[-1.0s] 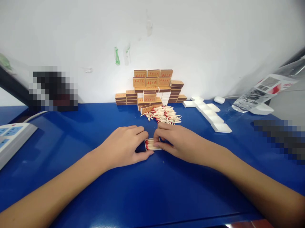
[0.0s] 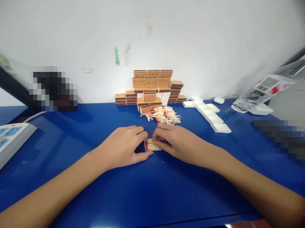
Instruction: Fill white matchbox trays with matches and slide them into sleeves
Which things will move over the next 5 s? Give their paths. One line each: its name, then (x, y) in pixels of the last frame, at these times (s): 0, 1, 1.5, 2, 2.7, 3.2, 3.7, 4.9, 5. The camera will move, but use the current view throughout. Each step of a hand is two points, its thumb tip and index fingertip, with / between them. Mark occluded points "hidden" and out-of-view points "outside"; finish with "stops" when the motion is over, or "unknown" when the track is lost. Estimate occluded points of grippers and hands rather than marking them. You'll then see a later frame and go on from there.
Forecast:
red-tipped match: hidden hidden hidden hidden hidden hidden (170, 125) (154, 141) (154, 141)
right hand: (156, 141)/(159, 145) (153, 147)/(153, 151) (154, 146)/(155, 149) (157, 142)/(159, 145) (159, 143)/(155, 148) (172, 127)/(180, 129) (171, 124)/(174, 127) (157, 139)/(155, 142) (157, 139)/(154, 142)

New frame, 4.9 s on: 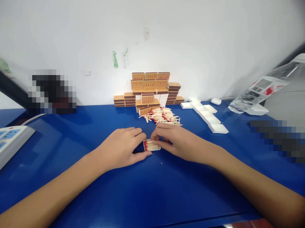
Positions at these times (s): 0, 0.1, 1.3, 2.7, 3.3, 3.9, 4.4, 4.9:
red-tipped match: hidden hidden (166, 133) (152, 141) hidden hidden hidden hidden
red-tipped match: hidden hidden hidden hidden hidden (166, 132) (153, 140) (154, 140)
right hand: (156, 140)/(153, 143) (156, 140)/(153, 143) (165, 135)/(167, 135) (152, 140)/(154, 142) (171, 125)/(178, 129) (168, 130)/(168, 133) (157, 138)/(157, 141) (157, 139)/(157, 142)

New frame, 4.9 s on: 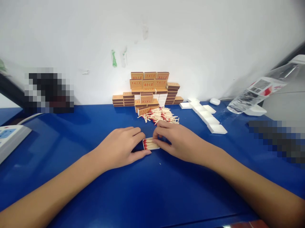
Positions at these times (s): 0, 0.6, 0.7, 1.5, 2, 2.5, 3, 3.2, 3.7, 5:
red-tipped match: hidden hidden hidden (164, 130) (152, 143) hidden hidden hidden hidden hidden
left hand: (149, 151)/(141, 143) (149, 150)/(144, 141) (148, 150)/(144, 141) (148, 150)/(144, 141) (148, 150)/(142, 144) (148, 150)/(144, 141) (147, 150)/(141, 144) (148, 150)/(142, 143) (147, 150)/(143, 141) (149, 146)/(143, 133)
right hand: (155, 140)/(155, 143) (179, 123)/(175, 126) (179, 125)/(172, 127) (166, 130)/(168, 133) (154, 141)/(156, 144) (161, 131)/(160, 132) (159, 145)/(148, 150) (160, 144)/(151, 151) (171, 117)/(167, 121) (182, 95)/(189, 98)

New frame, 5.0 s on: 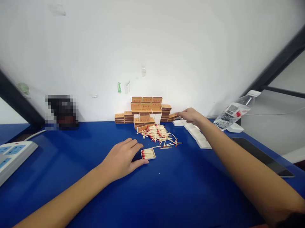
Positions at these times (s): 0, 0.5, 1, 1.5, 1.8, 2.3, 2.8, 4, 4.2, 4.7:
white matchbox tray: (148, 154) (148, 154) (148, 154) (156, 143) (156, 144) (155, 142) (153, 142) hidden hidden hidden
orange matchbox sleeve: (173, 116) (150, 140) (143, 140) (140, 141) (142, 142) (144, 141) (148, 141) (118, 114) stops
left hand: (148, 161)/(143, 149) (145, 150)/(144, 137) (140, 147)/(141, 137) (138, 145)/(139, 137) (139, 147)/(141, 138) (141, 146)/(141, 137) (144, 147)/(144, 136) (116, 116)/(114, 111) (117, 116)/(116, 110) (126, 127)/(123, 121)
right hand: (175, 114)/(181, 117) (154, 139)/(159, 148) (151, 160)/(150, 149) (161, 148)/(158, 140) (161, 149)/(157, 140) (159, 146)/(156, 140) (158, 147)/(153, 137) (160, 149)/(154, 143) (161, 147)/(156, 145) (181, 128)/(180, 130)

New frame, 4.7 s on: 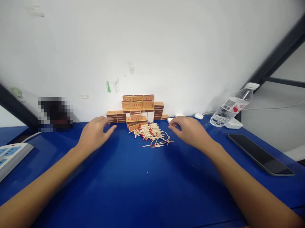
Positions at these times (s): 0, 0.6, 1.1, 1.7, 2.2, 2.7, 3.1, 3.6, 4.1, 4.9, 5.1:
white matchbox tray: (172, 120) (172, 120) (139, 157) (135, 160) (135, 159) (136, 159) (137, 160) (137, 156) (136, 156) (137, 160) (136, 160)
small bunch of red-tipped matches: hidden hidden hidden (153, 137) (152, 138) (136, 160) (136, 162) (137, 160) (136, 159) (137, 162) (136, 163)
left hand: (116, 127)/(114, 121) (122, 146)/(123, 144) (132, 165)/(132, 148) (133, 166)/(133, 158) (134, 165)/(134, 157) (135, 166)/(132, 158) (134, 167)/(133, 157) (134, 162)/(133, 152) (134, 162)/(133, 152) (134, 165)/(134, 157) (135, 165)/(134, 157)
right hand: (172, 126)/(171, 128) (175, 122)/(173, 123) (140, 161)/(140, 163) (154, 138)/(155, 139) (155, 137)/(157, 141) (137, 159)/(137, 158) (149, 146)/(148, 145) (148, 142)/(148, 144) (151, 143)/(150, 146) (159, 144)/(162, 148) (156, 144)/(159, 148)

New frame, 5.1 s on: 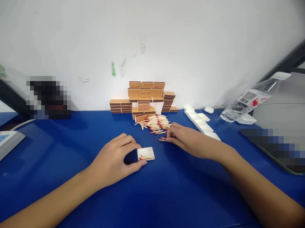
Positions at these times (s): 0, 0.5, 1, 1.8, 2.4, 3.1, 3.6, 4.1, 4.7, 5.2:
small bunch of red-tipped matches: (164, 139) (148, 155) (150, 154) hidden hidden hidden hidden hidden hidden hidden
red-tipped match: hidden hidden (163, 140) (149, 156) (148, 158) (148, 161) (149, 162) hidden hidden hidden
red-tipped match: hidden hidden hidden hidden hidden hidden hidden hidden (161, 137) (148, 154)
left hand: (144, 159)/(143, 150) (145, 161)/(143, 153) (144, 158)/(144, 147) (145, 159)/(144, 150) (147, 162)/(144, 153) (148, 166)/(145, 155) (149, 166)/(146, 155) (147, 163)/(144, 153) (146, 159)/(142, 150) (147, 160)/(143, 150)
right hand: (167, 137)/(170, 141) (152, 154)/(150, 155) (167, 139)/(169, 141) (157, 155)/(158, 154) (151, 157)/(154, 159) (152, 160)/(154, 164) (150, 160)/(152, 161) (160, 141)/(159, 140) (163, 136)/(164, 139) (156, 140)/(155, 144)

